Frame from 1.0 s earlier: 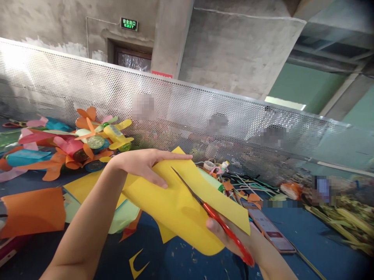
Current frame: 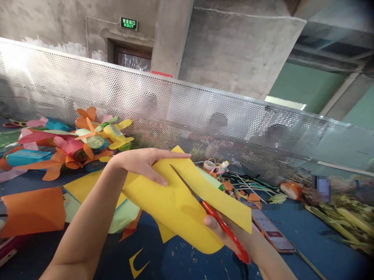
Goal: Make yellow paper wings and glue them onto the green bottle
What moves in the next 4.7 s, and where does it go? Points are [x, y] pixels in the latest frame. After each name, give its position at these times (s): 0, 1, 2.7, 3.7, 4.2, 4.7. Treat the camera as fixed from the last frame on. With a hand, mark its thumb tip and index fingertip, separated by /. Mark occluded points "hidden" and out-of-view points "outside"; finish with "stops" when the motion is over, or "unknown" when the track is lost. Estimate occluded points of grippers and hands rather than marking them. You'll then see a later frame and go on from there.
yellow paper sheet: [171, 205] [177, 216] [175, 212] [177, 216] [175, 221] [169, 203]
yellow paper strip: [214, 196] [221, 205] [221, 203] [221, 204] [219, 201] [187, 176]
red and yellow scissors: [207, 208] [208, 212] [206, 208] [204, 207] [201, 203] [230, 191]
left hand: [165, 186]/[189, 157] [171, 194]/[197, 162] [172, 184]/[194, 158] [174, 188]/[197, 164] [174, 186]/[196, 162] [164, 167]/[177, 157]
right hand: [198, 224]/[191, 188] [200, 233]/[191, 195] [193, 222]/[188, 190] [192, 222]/[186, 194] [191, 214]/[184, 202] [226, 191]/[220, 204]

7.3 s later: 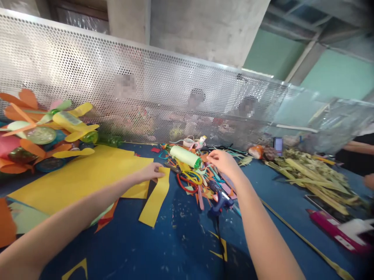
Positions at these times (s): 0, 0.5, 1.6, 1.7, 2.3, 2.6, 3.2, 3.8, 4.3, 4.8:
yellow paper strip: [156, 198] [176, 199] [175, 224] [175, 225] [174, 219] [175, 224] [174, 228] stops
pink pen: [201, 199] [201, 198] [200, 168] [197, 162] [179, 184] [178, 183] [179, 185] [173, 186] stops
left hand: [167, 174]/[166, 169] [170, 181]/[169, 176] [170, 224]/[180, 212] [170, 226]/[179, 212] [172, 227]/[175, 202] [173, 232]/[177, 205] [172, 230]/[175, 207] [174, 232]/[175, 206] stops
right hand: [207, 157]/[206, 159] [199, 197]/[203, 192] [198, 172]/[194, 168] [191, 160]/[191, 165] [176, 180]/[177, 181] [174, 181]/[177, 183] [176, 181]/[181, 188] [168, 184]/[174, 189] stops

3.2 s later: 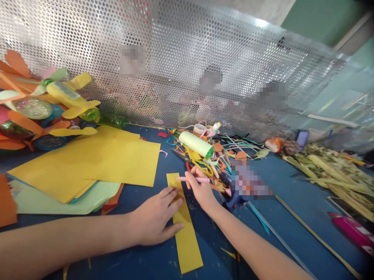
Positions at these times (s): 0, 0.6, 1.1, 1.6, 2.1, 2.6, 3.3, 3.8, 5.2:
yellow paper strip: [185, 223] [185, 223] [185, 223] [185, 223] [185, 223] [185, 223] [185, 223] [185, 224] [182, 196]
pink pen: [193, 180] [187, 180] [186, 181] [185, 180] [189, 180] [193, 181] [194, 177] [193, 179] [198, 172]
left hand: [182, 227]/[184, 201] [184, 229]/[184, 199] [183, 227]/[185, 196] [183, 227]/[185, 197] [183, 227]/[184, 197] [182, 226]/[184, 198] [182, 224]/[183, 203] [186, 255]/[186, 232] [175, 187]/[181, 180]
right hand: [187, 172]/[193, 180] [178, 175]/[184, 181] [177, 177]/[183, 182] [177, 176]/[183, 181] [183, 174]/[188, 180] [186, 175]/[191, 181] [190, 170]/[190, 174] [188, 170]/[189, 177] [191, 169]/[189, 166]

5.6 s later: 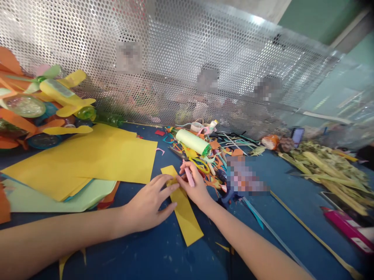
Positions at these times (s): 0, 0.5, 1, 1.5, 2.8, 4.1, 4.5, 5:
yellow paper strip: [183, 208] [178, 215] [179, 218] [178, 219] [183, 220] stops
left hand: [173, 202]/[181, 186] [177, 222]/[180, 200] [178, 230]/[182, 200] [180, 225]/[181, 198] [181, 229]/[182, 196] stops
right hand: [178, 176]/[182, 169] [185, 166]/[186, 177] [182, 168]/[183, 178] [181, 170]/[185, 178] [179, 172]/[184, 179] [187, 170]/[192, 177] [187, 166]/[187, 175] [178, 173]/[183, 179]

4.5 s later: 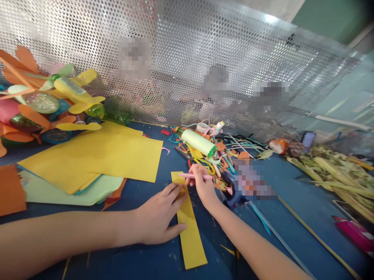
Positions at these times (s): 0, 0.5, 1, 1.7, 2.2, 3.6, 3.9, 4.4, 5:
right hand: [193, 167]/[193, 176] [184, 173]/[189, 180] [196, 167]/[199, 176] [194, 167]/[198, 177] [194, 168]/[199, 176] [184, 173]/[189, 177] [183, 173]/[188, 177] [187, 171]/[191, 177] [191, 171]/[195, 177]

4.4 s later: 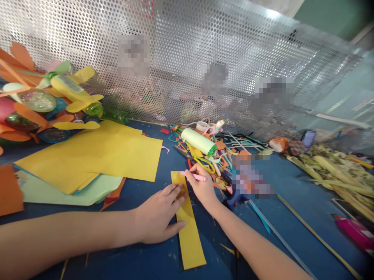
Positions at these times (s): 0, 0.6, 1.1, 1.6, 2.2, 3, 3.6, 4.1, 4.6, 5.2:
yellow paper strip: [188, 219] [188, 219] [188, 219] [188, 219] [186, 222] [167, 222] [161, 215] [163, 203] [162, 196] [178, 178]
red and yellow scissors: [191, 161] [191, 161] [191, 161] [191, 161] [191, 161] [191, 161] [191, 161] [200, 170] [204, 166] hidden
pink pen: [193, 176] [196, 176] [199, 176] [200, 174] [199, 175] [193, 162] hidden hidden hidden hidden
left hand: [185, 225]/[188, 197] [185, 225]/[188, 196] [186, 224]/[188, 197] [186, 224]/[187, 196] [185, 222]/[187, 198] [176, 192]/[175, 175] [172, 186]/[179, 178] [174, 178]/[172, 156] [181, 163]/[182, 165] [187, 147]/[185, 149]
right hand: [187, 170]/[191, 176] [191, 170]/[195, 176] [193, 171]/[198, 178] [195, 168]/[198, 175] [195, 169]/[198, 176] [192, 170]/[187, 162] [215, 163]/[208, 160] [199, 168]/[202, 166] [197, 163]/[196, 162] [197, 167]/[188, 176]

